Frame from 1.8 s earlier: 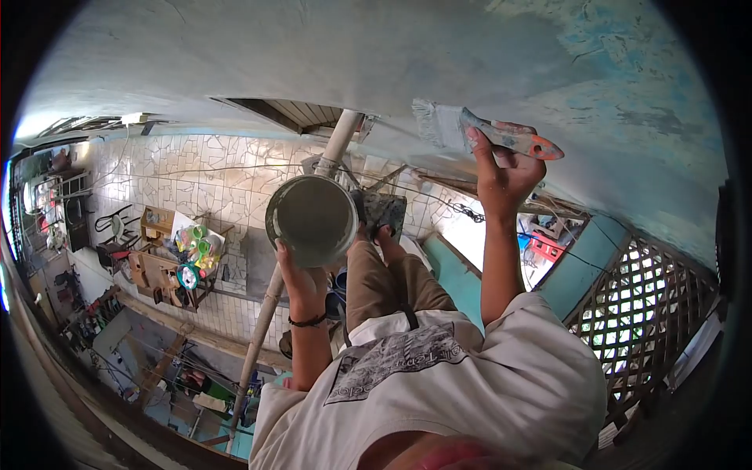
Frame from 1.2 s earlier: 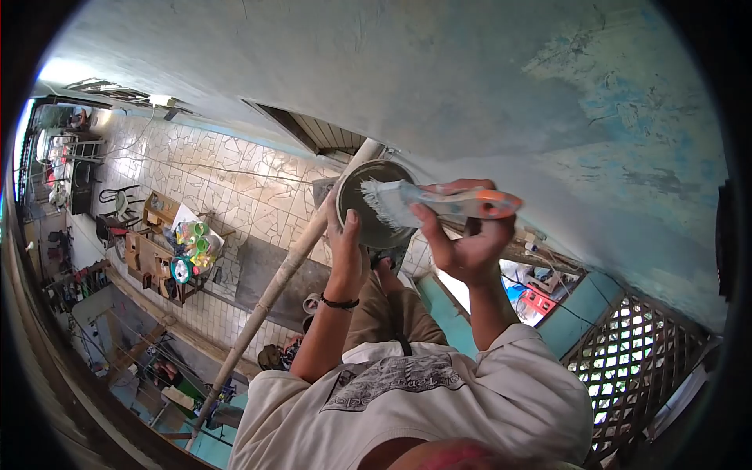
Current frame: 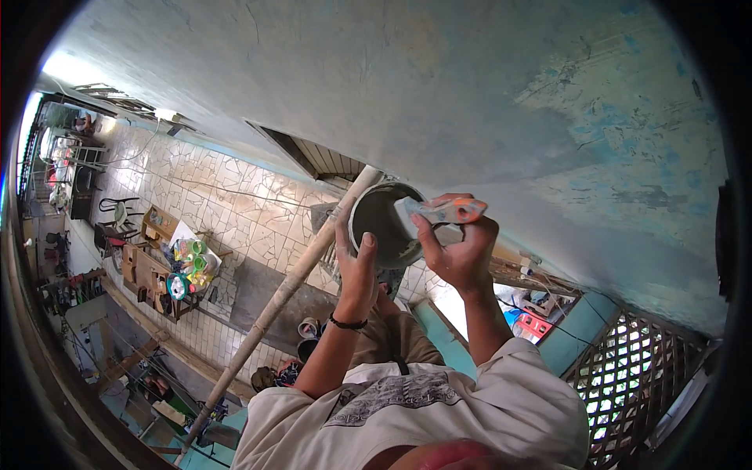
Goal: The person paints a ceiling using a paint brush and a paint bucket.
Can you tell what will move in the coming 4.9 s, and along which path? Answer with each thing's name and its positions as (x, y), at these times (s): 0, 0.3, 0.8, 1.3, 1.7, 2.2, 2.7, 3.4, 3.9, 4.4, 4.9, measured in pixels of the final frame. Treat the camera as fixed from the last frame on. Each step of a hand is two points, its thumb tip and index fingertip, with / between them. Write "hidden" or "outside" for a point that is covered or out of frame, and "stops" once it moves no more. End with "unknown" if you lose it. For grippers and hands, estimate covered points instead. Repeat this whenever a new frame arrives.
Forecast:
paint brush with orange-tipped handle: (429, 213) (436, 210) (431, 220) (441, 226) (447, 210) (490, 169) hidden hidden hidden hidden hidden
small round paint bucket: (387, 224) (386, 222) (400, 221) (394, 216) (389, 222) (370, 221) (358, 238) (357, 253) stops
left hand: (366, 231)/(350, 206) (366, 229)/(347, 205) (390, 229)/(361, 202) (376, 224)/(359, 195) (354, 235)/(352, 204) (339, 237)/(335, 208) (324, 249)/(321, 225) (333, 257)/(320, 234) (318, 260)/(317, 235) (321, 263)/(318, 235) (321, 267)/(320, 242)
right hand: (420, 217)/(440, 209) (428, 214)/(452, 199) (425, 222)/(437, 221) (437, 234)/(452, 220) (464, 199)/(470, 192) (515, 181)/(519, 184) unknown

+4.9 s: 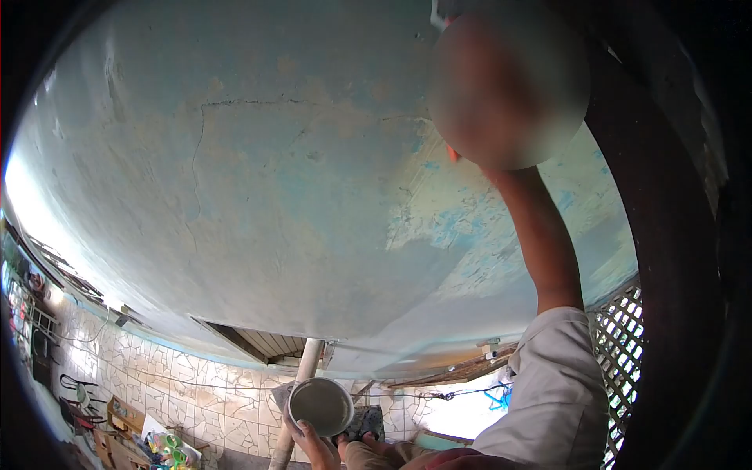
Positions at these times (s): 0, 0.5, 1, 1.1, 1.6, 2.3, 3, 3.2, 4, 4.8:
paint brush with orange-tipped handle: (452, 53) (421, 185) (401, 252) (398, 291) (533, 157) (373, 307) (478, 198) (405, 230) (485, 41) (373, 255)
small round paint bucket: (320, 408) (317, 408) (315, 408) (311, 410) (310, 410) (305, 411) (305, 417) (302, 415) stops
left hand: (297, 421)/(289, 406) (297, 417)/(280, 402) (291, 422)/(284, 404) (285, 426)/(285, 407) (286, 427)/(286, 408) (278, 428)/(282, 410) (280, 432)/(284, 413) (276, 431)/(280, 412) stops
right hand: (448, 81)/(450, 45) (482, 90)/(471, 17) (399, 274)/(402, 276) (398, 304)/(396, 302) (489, 133)/(510, 120) (366, 325)/(369, 317) (442, 169)/(466, 166) (397, 237)/(399, 241) (471, 47)/(490, 23) (384, 263)/(381, 261)

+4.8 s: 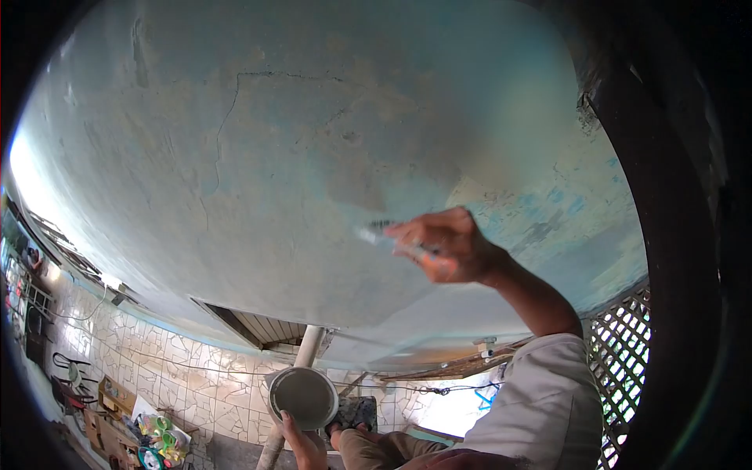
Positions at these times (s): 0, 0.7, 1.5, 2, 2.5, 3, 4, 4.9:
paint brush with orange-tipped handle: (402, 240) (446, 229) (419, 310) (399, 336) (380, 339) (396, 327) (406, 322) (480, 232)
small round paint bucket: (303, 399) (308, 398) (340, 378) (350, 355) (359, 354) (358, 352) (360, 347) (336, 371)
left hand: (278, 417)/(278, 399) (288, 411)/(294, 393) (312, 387)/(317, 371) (329, 363)/(319, 344) (341, 363)/(327, 345) (339, 359)/(323, 343) (348, 353)/(327, 341) (314, 381)/(302, 366)
right hand: (411, 248)/(411, 245) (442, 287)/(443, 253) (417, 313)/(428, 310) (395, 342)/(412, 330) (376, 345)/(386, 336) (392, 328)/(405, 315) (404, 324)/(418, 312) (479, 248)/(503, 243)

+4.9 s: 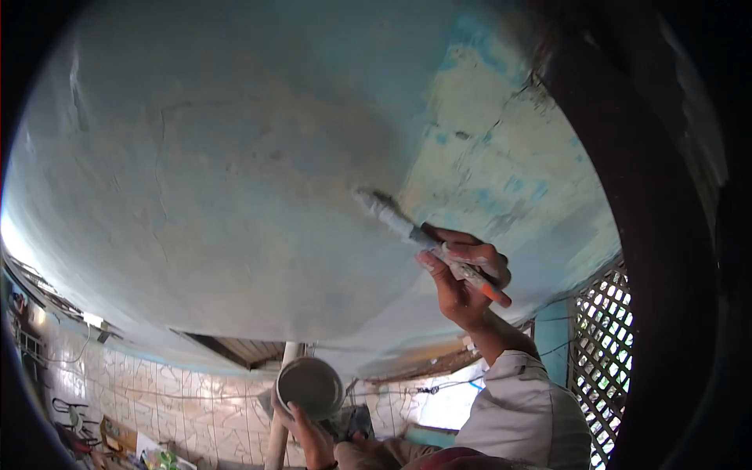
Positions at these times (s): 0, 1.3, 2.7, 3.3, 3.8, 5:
paint brush with orange-tipped handle: (423, 240) (522, 90) (480, 137) (538, 64) (525, 102) (518, 109)
right hand: (424, 256)/(450, 248) (510, 86)/(524, 93) (472, 158)/(486, 162) (522, 38)/(539, 47) (508, 101)/(528, 115) (506, 107)/(522, 118)

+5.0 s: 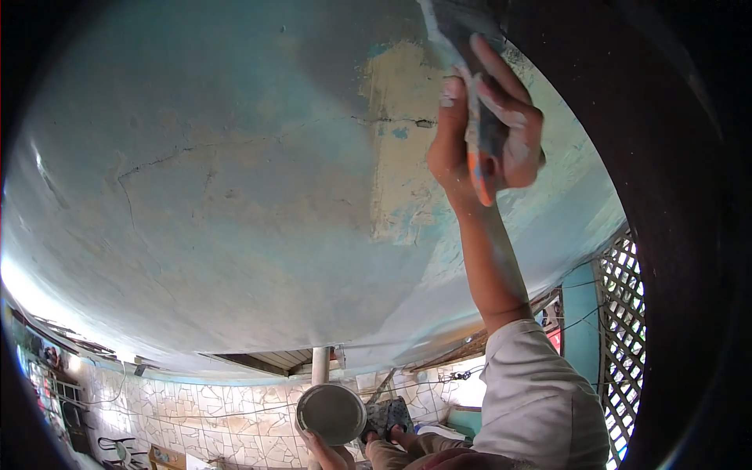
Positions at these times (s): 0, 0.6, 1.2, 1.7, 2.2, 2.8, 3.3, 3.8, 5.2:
paint brush with orange-tipped handle: (472, 80) (412, 288) (471, 110) (381, 281) (441, 119) (366, 246) (450, 132) (417, 125) (401, 294)
right hand: (455, 81)/(480, 90) (417, 294)/(419, 286) (435, 88)/(460, 78) (379, 308)/(387, 302) (425, 117)/(447, 103) (363, 280)/(376, 275) (437, 142)/(445, 140) (409, 163)/(408, 158) (398, 318)/(403, 315)

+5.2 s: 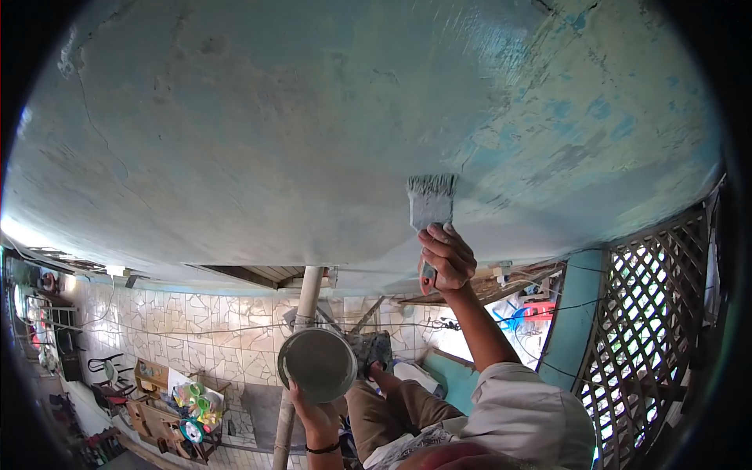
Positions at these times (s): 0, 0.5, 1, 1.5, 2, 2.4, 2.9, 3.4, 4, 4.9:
paint brush with orange-tipped handle: (430, 228) (498, 202) (443, 206) (441, 206) (449, 169) (391, 281) (420, 301) (357, 320) (335, 312) (346, 301)
small round paint bucket: (317, 364) (332, 355) (325, 355) (322, 358) (309, 369) (307, 368) (317, 349) (311, 324) (323, 324) (333, 325)
left hand: (289, 384)/(297, 357) (301, 371)/(315, 347) (296, 370)/(309, 347) (291, 376)/(304, 352) (281, 387)/(292, 361) (281, 389)/(289, 363) (291, 366)/(289, 342) (277, 339)/(272, 307) (285, 346)/(285, 304) (311, 337)/(298, 305)
right hand: (422, 258)/(426, 254) (496, 199)/(522, 197) (438, 273)/(440, 239) (441, 215)/(453, 216) (438, 237)/(450, 210) (390, 288)/(391, 285) (411, 305)/(424, 300) (362, 327)/(415, 309) (330, 319)/(339, 300) (339, 309)/(348, 290)

